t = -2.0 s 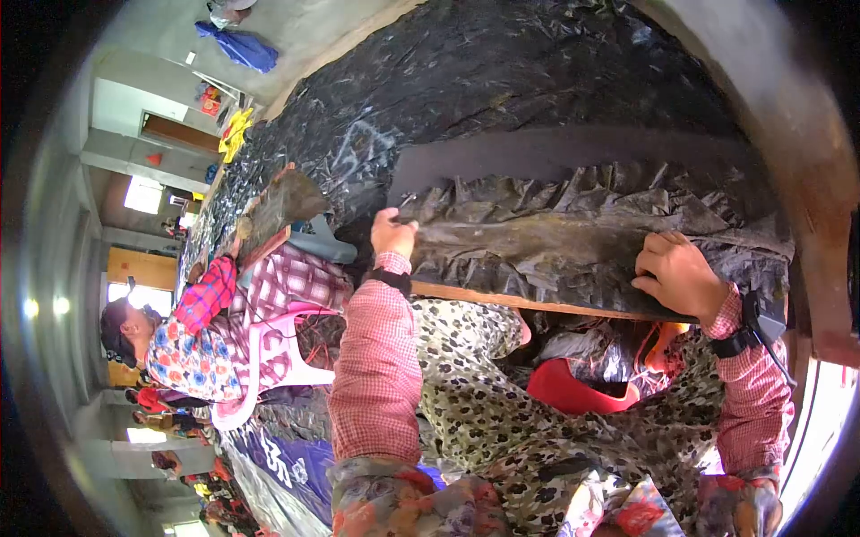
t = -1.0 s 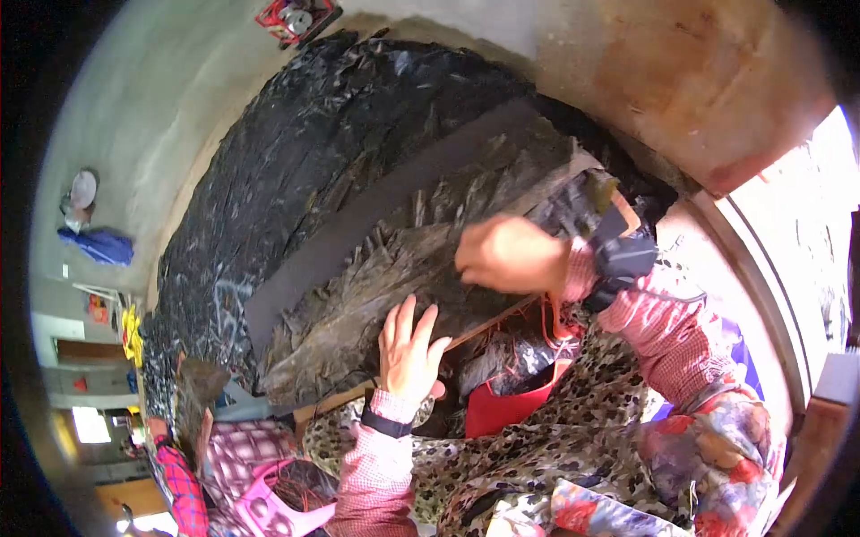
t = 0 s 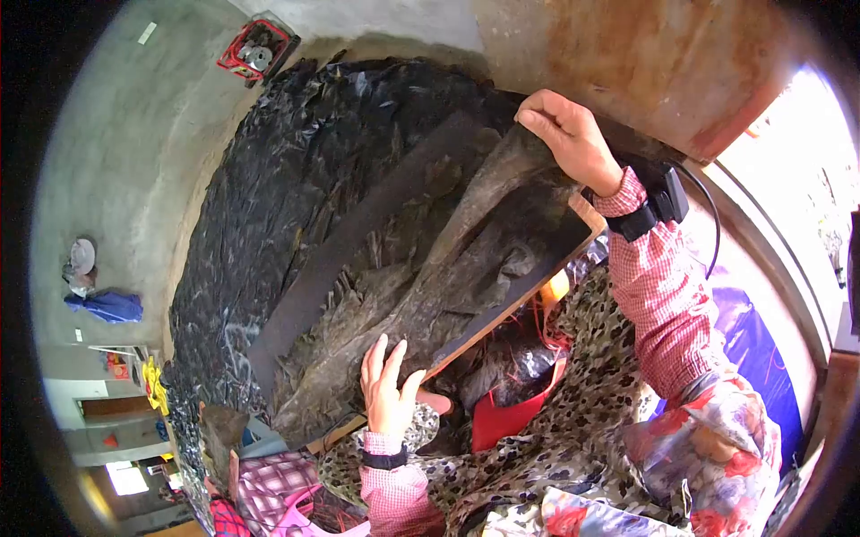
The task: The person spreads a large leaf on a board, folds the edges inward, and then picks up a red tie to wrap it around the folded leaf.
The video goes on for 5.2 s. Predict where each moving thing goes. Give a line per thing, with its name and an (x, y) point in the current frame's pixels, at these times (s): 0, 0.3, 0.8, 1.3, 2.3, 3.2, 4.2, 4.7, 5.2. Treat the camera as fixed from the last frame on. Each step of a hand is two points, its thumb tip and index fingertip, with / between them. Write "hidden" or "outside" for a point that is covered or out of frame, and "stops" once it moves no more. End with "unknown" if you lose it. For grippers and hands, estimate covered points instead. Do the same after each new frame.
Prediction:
large dark kelp leaf: (423, 282) (435, 278) (439, 270) (437, 274) (432, 281) (432, 279) (437, 267) (445, 260) (431, 264)
right hand: (520, 121)/(520, 119) (554, 110)/(555, 107) (577, 156)/(577, 149) (595, 128)/(592, 130) (545, 131)/(551, 131) (577, 175)/(583, 168) (537, 109)/(540, 107) (535, 184)/(531, 172) (535, 200)/(527, 187)

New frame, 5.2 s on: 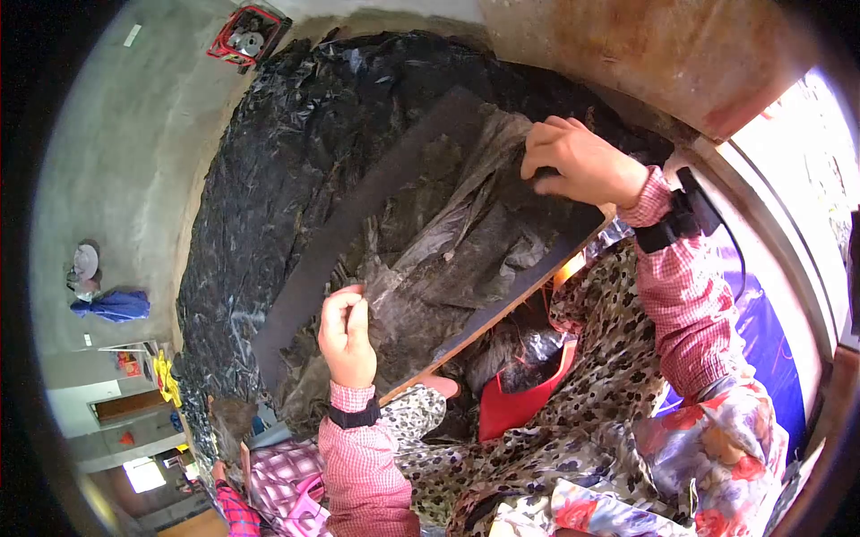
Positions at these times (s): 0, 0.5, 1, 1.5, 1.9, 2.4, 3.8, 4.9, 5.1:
large dark kelp leaf: (430, 255) (429, 256) (428, 271) (425, 275) (414, 265) (428, 256) (394, 301) (355, 327) (378, 308)
left hand: (357, 303)/(355, 299) (327, 299)/(325, 295) (389, 320)/(392, 316) (388, 334)/(386, 329) (346, 323)/(348, 319) (344, 290)/(339, 273) (391, 393)/(369, 369) (389, 361)/(363, 349) (384, 338)/(362, 325)
right hand: (544, 182)/(535, 168) (537, 159)/(529, 139) (535, 136)/(543, 122) (578, 110)/(581, 104) (543, 103)/(541, 102) (520, 99)/(522, 88) (562, 158)/(562, 148) (468, 293)/(457, 281) (446, 226)/(439, 216)

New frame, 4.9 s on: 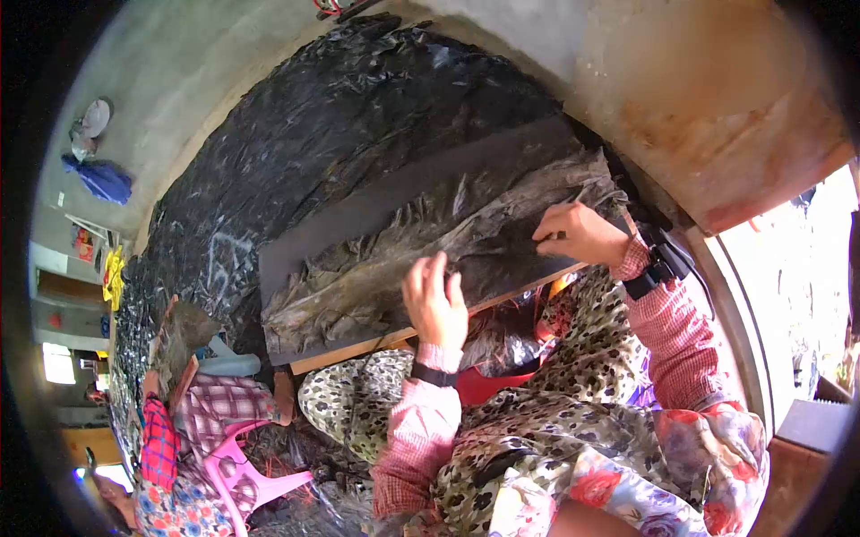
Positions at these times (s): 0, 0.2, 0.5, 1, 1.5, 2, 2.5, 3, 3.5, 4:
large dark kelp leaf: (443, 239) (456, 237) (455, 238) (460, 245) (445, 239) (451, 238) (471, 243) (471, 236) (478, 240) (500, 237)
left hand: (458, 278)/(442, 259) (442, 268)/(428, 250) (427, 261)/(421, 255) (449, 302)/(448, 293) (440, 298)/(442, 292) (448, 293)/(440, 274) (450, 331)/(451, 324) (451, 330)/(452, 319) (469, 307)/(472, 288) (475, 297)/(475, 288)
right hand: (545, 240)/(539, 231) (538, 195)/(534, 188) (547, 166)/(547, 158) (570, 242)/(574, 234) (539, 185)/(539, 177) (566, 225)/(561, 202) (594, 243)/(593, 237) (568, 144)/(571, 135) (605, 202)/(602, 187) (645, 188)/(644, 178)

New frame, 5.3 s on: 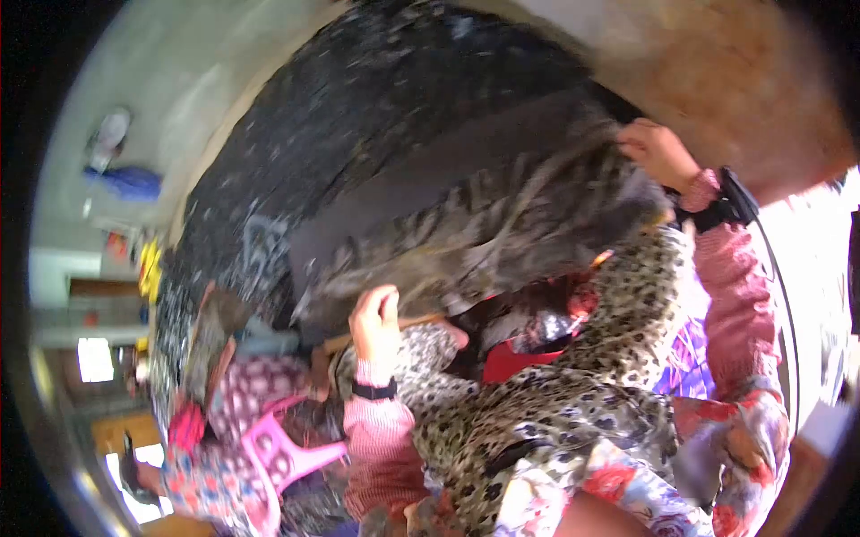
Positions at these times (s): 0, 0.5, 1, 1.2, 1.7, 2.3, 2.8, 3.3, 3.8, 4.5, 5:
large dark kelp leaf: (484, 235) (453, 251) (468, 241) (489, 226) (506, 222) (466, 247) (453, 250) (467, 243) (534, 212) (557, 200) (602, 180)
left hand: (392, 298)/(390, 292) (329, 291)/(317, 289) (317, 306)/(300, 301) (319, 303)/(301, 291) (401, 277)/(398, 269) (366, 291)/(365, 275) (340, 298)/(339, 284) (351, 315)/(345, 300) (434, 290)/(426, 265) (479, 271)/(467, 227) (482, 267)/(466, 224)
right hand: (628, 151)/(623, 141) (609, 138)/(598, 129) (621, 146)/(609, 129) (625, 162)/(616, 144) (644, 142)/(642, 137) (622, 166)/(614, 144) (624, 159)/(625, 150) (629, 151)/(628, 143) (660, 172)/(654, 162) (645, 224)/(648, 226) (670, 140)/(668, 119)

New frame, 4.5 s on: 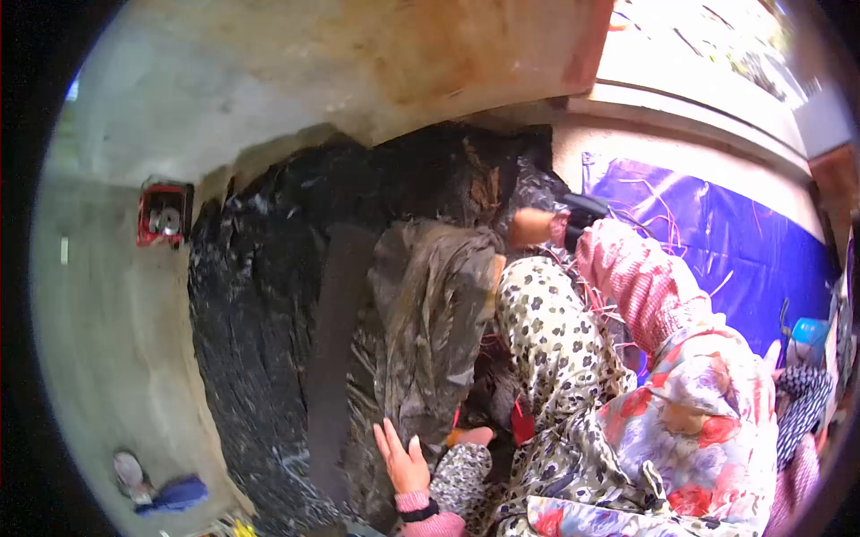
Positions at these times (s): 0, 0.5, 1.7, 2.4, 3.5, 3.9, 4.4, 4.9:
large dark kelp leaf: (423, 329) (427, 302) (423, 307) (420, 309) (402, 358) (393, 390) (391, 410) (396, 417)
left hand: (415, 439)/(384, 421) (411, 441)/(381, 424) (409, 443)/(379, 425) (410, 442)/(379, 425) (391, 428)/(364, 419) (355, 453)/(361, 429) (408, 430)/(389, 418) (372, 473)/(364, 461)
right hand: (510, 239)/(514, 237) (454, 175)/(436, 158) (458, 168)/(456, 166) (471, 192)/(445, 226) (428, 300)/(414, 297) (450, 420)/(435, 413) (432, 386)/(417, 379) (431, 376)/(419, 367)

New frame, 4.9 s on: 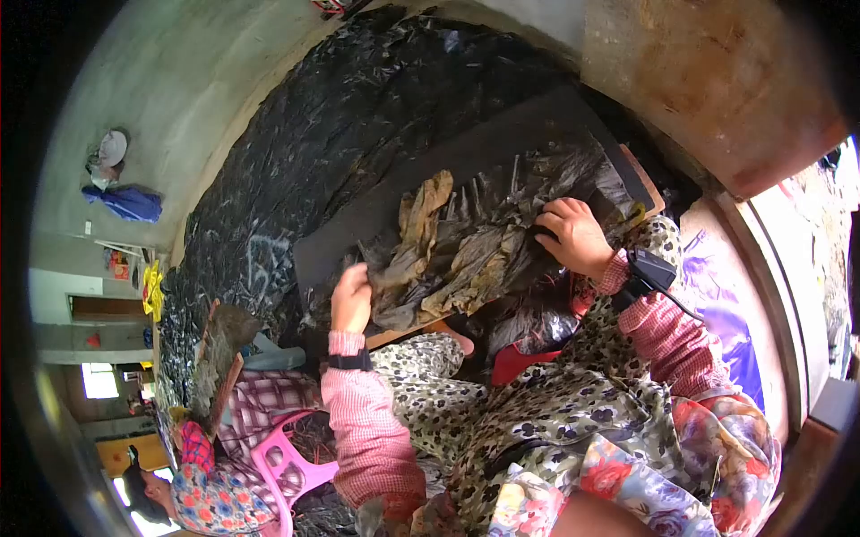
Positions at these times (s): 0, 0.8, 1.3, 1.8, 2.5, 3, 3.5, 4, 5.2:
large dark kelp leaf: (464, 248) (468, 250) (500, 232) (565, 217) (575, 217) (575, 205) (573, 207) (562, 207) (566, 210)
left hand: (365, 287)/(369, 269) (437, 270)/(445, 262) (454, 282)/(452, 243) (573, 148)/(566, 142) (570, 127)/(566, 123) (568, 133)/(561, 128) (555, 127)/(549, 127) (546, 113)/(544, 108) (564, 156)/(559, 146)
right hand: (542, 238)/(540, 221) (502, 243)/(482, 217) (541, 220)/(535, 200) (645, 228)/(642, 211) (642, 223)/(640, 207) (644, 217)/(642, 203) (637, 192)/(646, 178) (608, 180)/(615, 172) (620, 189)/(633, 174)

